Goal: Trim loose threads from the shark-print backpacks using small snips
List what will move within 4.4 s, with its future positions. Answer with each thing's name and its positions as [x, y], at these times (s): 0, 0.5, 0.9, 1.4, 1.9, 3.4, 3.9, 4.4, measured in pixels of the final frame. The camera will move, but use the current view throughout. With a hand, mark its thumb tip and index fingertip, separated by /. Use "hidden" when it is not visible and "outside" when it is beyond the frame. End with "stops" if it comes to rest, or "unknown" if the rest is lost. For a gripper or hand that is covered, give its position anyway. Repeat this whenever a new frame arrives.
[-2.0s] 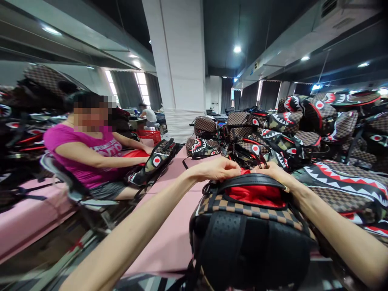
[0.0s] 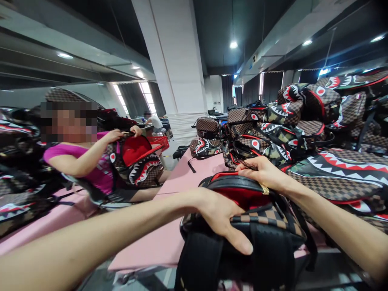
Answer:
checkered shark-print backpack: [242, 234] [245, 230] [239, 217] [232, 222] [234, 217] [235, 256] stops
small dark thread snips: [247, 166] [248, 160] [302, 161] [275, 201] [272, 201] [250, 220] stops
left hand: [250, 252]/[250, 247] [279, 234]/[262, 228] [263, 184]/[251, 196] [261, 174]/[256, 190] [209, 199]/[220, 217] [217, 218]/[224, 223] [209, 246]/[210, 239] outside
right hand: [237, 175]/[237, 180] [241, 172]/[238, 175] [281, 163]/[277, 175] [253, 205]/[251, 200] [251, 203]/[253, 207] [241, 220]/[248, 226] stops

